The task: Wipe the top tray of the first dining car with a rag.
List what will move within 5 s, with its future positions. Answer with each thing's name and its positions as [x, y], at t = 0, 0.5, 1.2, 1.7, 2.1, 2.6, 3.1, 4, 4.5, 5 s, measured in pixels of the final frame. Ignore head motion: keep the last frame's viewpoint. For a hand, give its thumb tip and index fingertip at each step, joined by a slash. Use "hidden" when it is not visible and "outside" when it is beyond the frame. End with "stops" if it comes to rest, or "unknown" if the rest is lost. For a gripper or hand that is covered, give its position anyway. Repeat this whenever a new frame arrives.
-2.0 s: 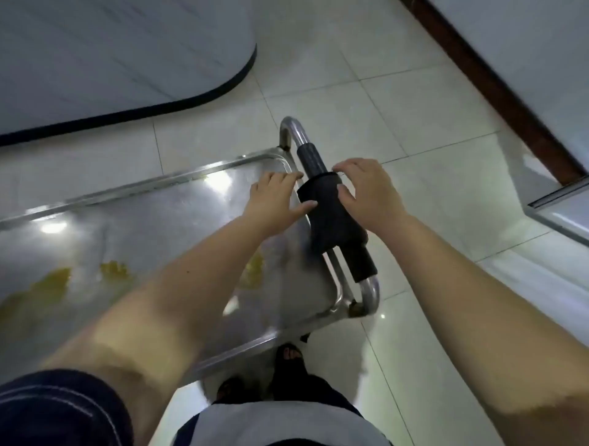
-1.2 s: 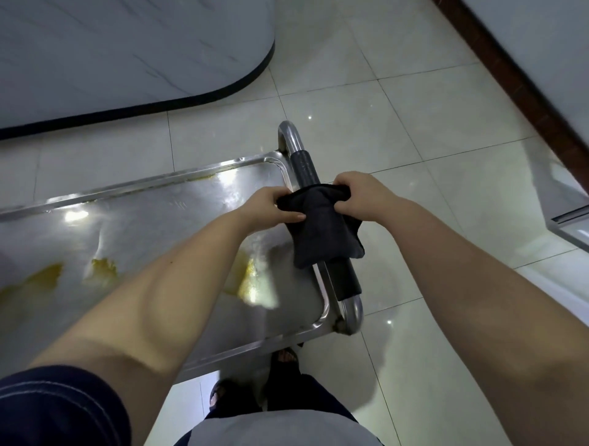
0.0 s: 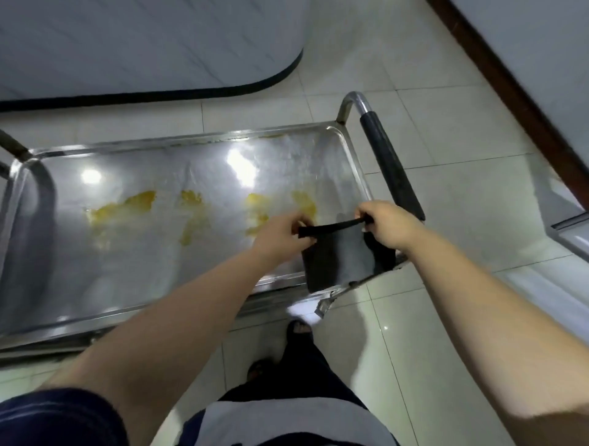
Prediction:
dark folded rag: [344, 254] [334, 236] [294, 147] [317, 236] [290, 224] [263, 138] [259, 142] [301, 167] [318, 180] [339, 190]
left hand: [314, 239]/[312, 228] [261, 192]/[254, 172] [251, 180]/[242, 163] [246, 179]/[241, 163] [227, 171]/[221, 153] [227, 167]/[217, 148] [223, 165]/[216, 148] [225, 164]/[219, 148] stops
right hand: [371, 225]/[359, 221] [316, 255]/[315, 226] [274, 160]/[277, 141] [300, 255]/[300, 229] [266, 242]/[269, 215] [243, 151]/[249, 132] [239, 160]/[242, 139] [279, 186]/[287, 164] [296, 195]/[306, 173] [322, 202]/[335, 180]

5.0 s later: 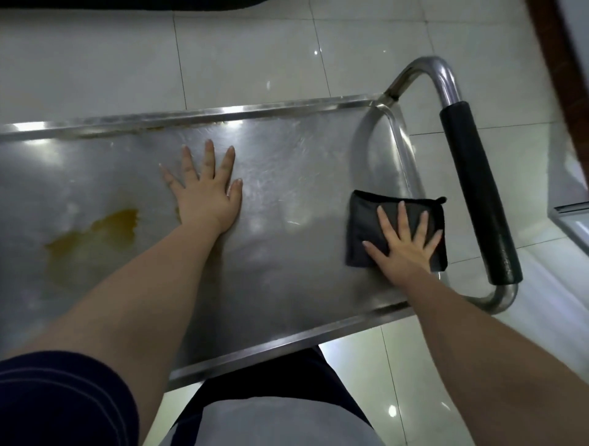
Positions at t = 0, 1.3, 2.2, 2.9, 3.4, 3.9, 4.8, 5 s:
dark folded rag: [397, 232] [250, 309] [201, 271] [200, 266] [187, 153] [208, 151] [241, 148] [186, 152]
left hand: [237, 177]/[226, 149] [212, 217]/[209, 187] [241, 264]/[215, 232] [240, 248]/[218, 219] [225, 148]/[207, 118] [246, 139]/[226, 111] [283, 139]/[263, 112] [226, 141]/[202, 113]
right hand: [368, 240]/[386, 207] [221, 329]/[224, 286] [295, 255]/[292, 225] [262, 196]/[259, 168] [260, 193]/[259, 166] [265, 195]/[266, 170] [283, 180]/[298, 148] [282, 179]/[295, 149]

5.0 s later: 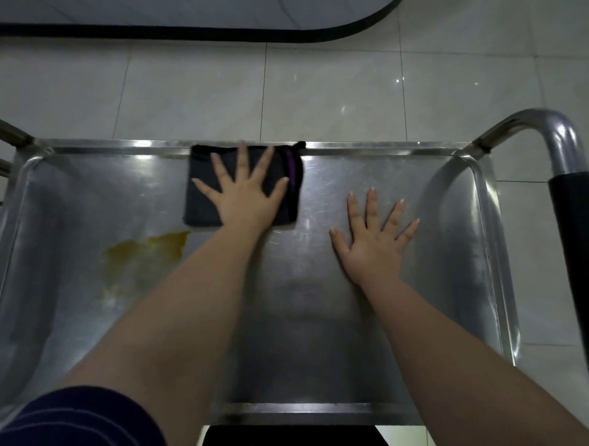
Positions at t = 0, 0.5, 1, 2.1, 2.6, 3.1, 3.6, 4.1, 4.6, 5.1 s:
dark folded rag: [244, 185] [255, 191] [240, 236] [215, 361] [263, 355] [253, 303] [167, 307] [166, 220] [158, 262] [167, 185]
left hand: [284, 180]/[267, 149] [295, 192]/[280, 160] [283, 239]/[269, 204] [261, 352]/[238, 314] [314, 356]/[292, 312] [305, 298]/[278, 260] [216, 290]/[186, 258] [213, 212]/[187, 178] [204, 262]/[186, 225] [210, 186]/[192, 153]
right hand: [334, 227]/[355, 195] [335, 227]/[351, 195] [318, 240]/[321, 206] [313, 304]/[313, 269] [333, 300]/[338, 264] [331, 304]/[333, 268] [278, 250]/[281, 216] [257, 232]/[263, 201] stops

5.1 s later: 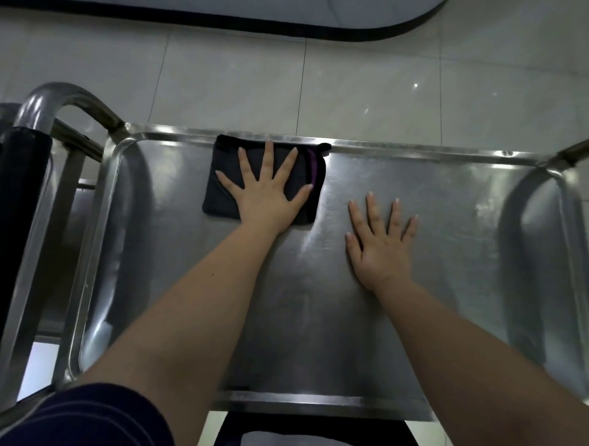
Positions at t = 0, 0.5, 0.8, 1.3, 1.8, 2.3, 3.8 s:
dark folded rag: [265, 180] [217, 299] [204, 281] [164, 173] [157, 223] [167, 172] [141, 242]
left hand: [310, 185]/[290, 150] [264, 295]/[240, 256] [252, 279]/[228, 241] [207, 174]/[189, 139] [204, 225]/[184, 185] [216, 175]/[197, 139] [190, 239]/[163, 204]
right hand: [351, 231]/[359, 200] [348, 234]/[352, 203] [277, 211]/[281, 180] [262, 206]/[268, 178] [261, 211]/[268, 182] [303, 216]/[313, 188] [290, 241]/[300, 207]

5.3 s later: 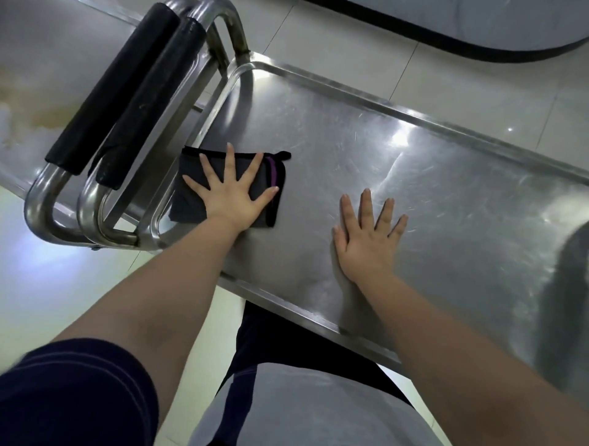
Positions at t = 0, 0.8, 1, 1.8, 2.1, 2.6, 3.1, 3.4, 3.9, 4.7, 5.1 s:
dark folded rag: [228, 188] [266, 231] [198, 224] [276, 253] [361, 279] [320, 253] [401, 146] [371, 212] [372, 248] [469, 257] [485, 177]
left hand: [277, 184]/[258, 151] [313, 251]/[303, 206] [244, 235]/[225, 191] [323, 273]/[307, 223] [407, 320]/[405, 264] [371, 274]/[352, 225] [455, 166]/[436, 124] [421, 239]/[407, 192] [353, 204]/[355, 171] [416, 158]/[418, 131] [414, 155]/[419, 126]
right hand: [338, 224]/[350, 197] [342, 224]/[352, 195] [339, 223]/[350, 194] [432, 251]/[448, 226] [432, 250]/[448, 223] [432, 249]/[448, 223] [431, 248]/[448, 221] [431, 248]/[446, 222] [352, 239]/[371, 206] [432, 242]/[460, 222] [446, 155]/[478, 137]

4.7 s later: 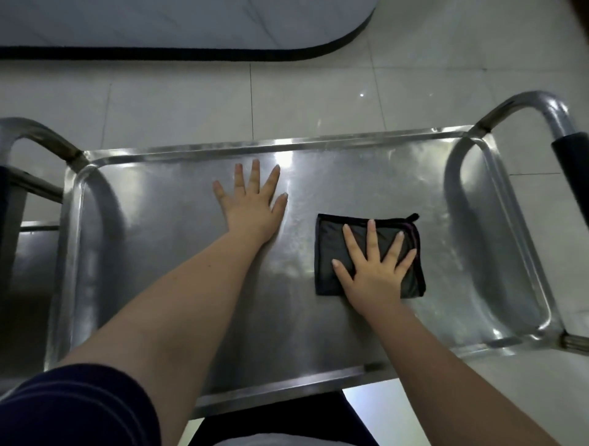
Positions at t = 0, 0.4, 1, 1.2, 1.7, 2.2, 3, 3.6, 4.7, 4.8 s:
dark folded rag: [369, 256] [345, 180] [359, 172] [353, 188] [311, 283] [398, 260] [434, 312] [466, 312] [401, 335] [411, 342]
left hand: [283, 192]/[273, 166] [281, 190]/[270, 162] [276, 189]/[266, 162] [267, 193]/[258, 166] [268, 194]/[258, 166] [310, 264]/[307, 234] [304, 304]/[300, 271] [344, 305]/[337, 273] [366, 314]/[365, 297] [369, 326]/[371, 314]
right hand: [335, 259]/[348, 228] [306, 177]/[323, 148] [318, 182]/[331, 149] [321, 203]/[327, 168] [284, 317]/[278, 274] [360, 276]/[367, 234] [395, 322]/[412, 279] [434, 324]/[445, 281] [434, 312]/[424, 299] [440, 316]/[433, 305]

